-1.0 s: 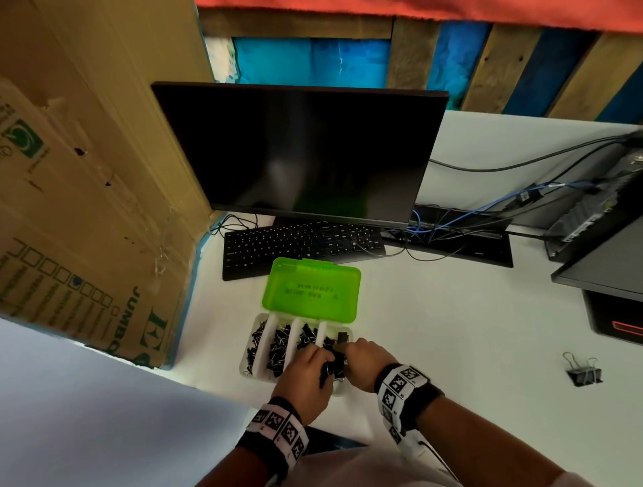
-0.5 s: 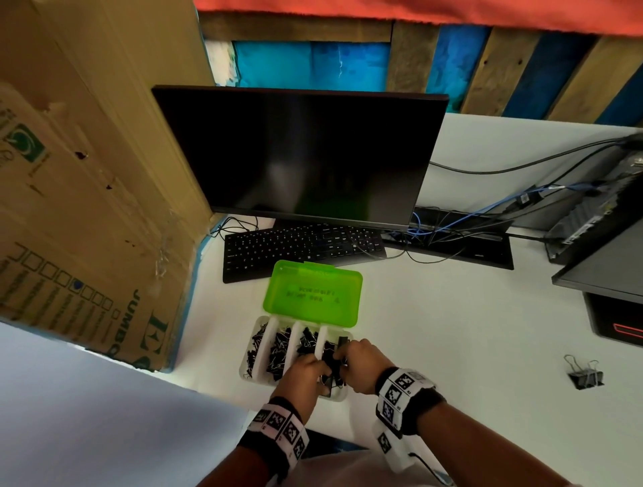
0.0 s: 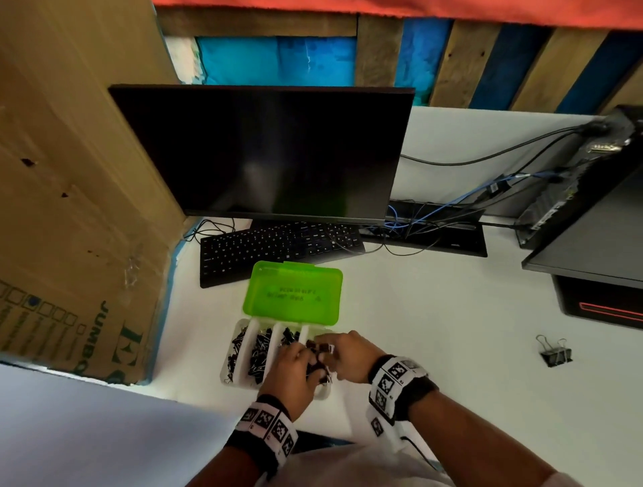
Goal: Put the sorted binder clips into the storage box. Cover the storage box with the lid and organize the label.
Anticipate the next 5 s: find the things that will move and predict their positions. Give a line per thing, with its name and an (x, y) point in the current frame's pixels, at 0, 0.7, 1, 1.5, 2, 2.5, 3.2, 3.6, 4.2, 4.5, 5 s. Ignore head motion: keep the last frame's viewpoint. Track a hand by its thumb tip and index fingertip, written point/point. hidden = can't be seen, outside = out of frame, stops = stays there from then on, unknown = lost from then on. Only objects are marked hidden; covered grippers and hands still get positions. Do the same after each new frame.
large black binder clip: (556, 355) (522, 353) (391, 344) (314, 344) hidden hidden hidden hidden hidden hidden hidden
left hand: (322, 370)/(315, 364) (370, 354)/(372, 349) (336, 343)/(338, 320) (295, 346)/(300, 332) (253, 324)/(264, 310) (248, 294)/(238, 286) (247, 354)/(239, 330) (245, 354)/(232, 354) (250, 368)/(236, 351) (254, 366)/(256, 351) (251, 380)/(273, 358)
right hand: (326, 355)/(313, 348) (512, 364)/(506, 346) (380, 360)/(367, 335) (323, 352)/(308, 338) (325, 317)/(335, 291) (341, 318)/(340, 304) (313, 360)/(320, 337) (314, 357)/(340, 353) (325, 366)/(341, 347) (311, 388)/(296, 372) (307, 370)/(295, 364)

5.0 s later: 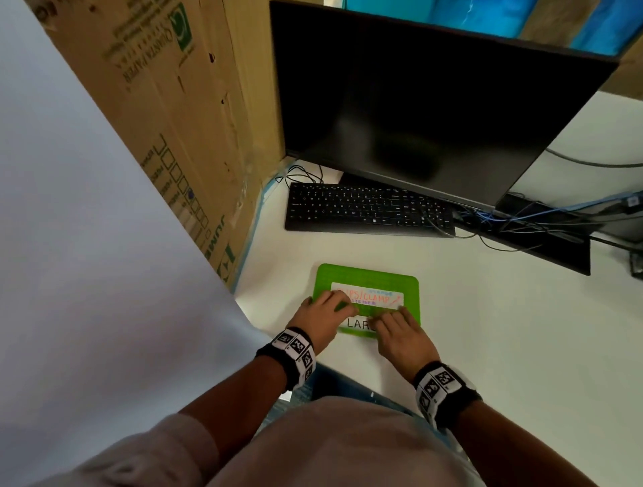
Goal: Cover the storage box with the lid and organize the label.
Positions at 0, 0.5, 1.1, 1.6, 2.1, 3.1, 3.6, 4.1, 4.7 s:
left hand: (328, 327)/(353, 312) (353, 342)/(352, 318) (352, 334)/(351, 316) (342, 338)/(349, 317) (353, 341)/(352, 316) (342, 341)/(351, 319) (335, 347)/(351, 320) (348, 339)/(348, 318) (346, 335)/(347, 318)
right hand: (383, 333)/(373, 324) (385, 334)/(371, 321) (377, 343)/(372, 313) (383, 350)/(374, 307) (380, 345)/(376, 306) (384, 333)/(375, 309) (389, 332)/(382, 300) (375, 326)/(379, 307) (373, 326)/(380, 309)

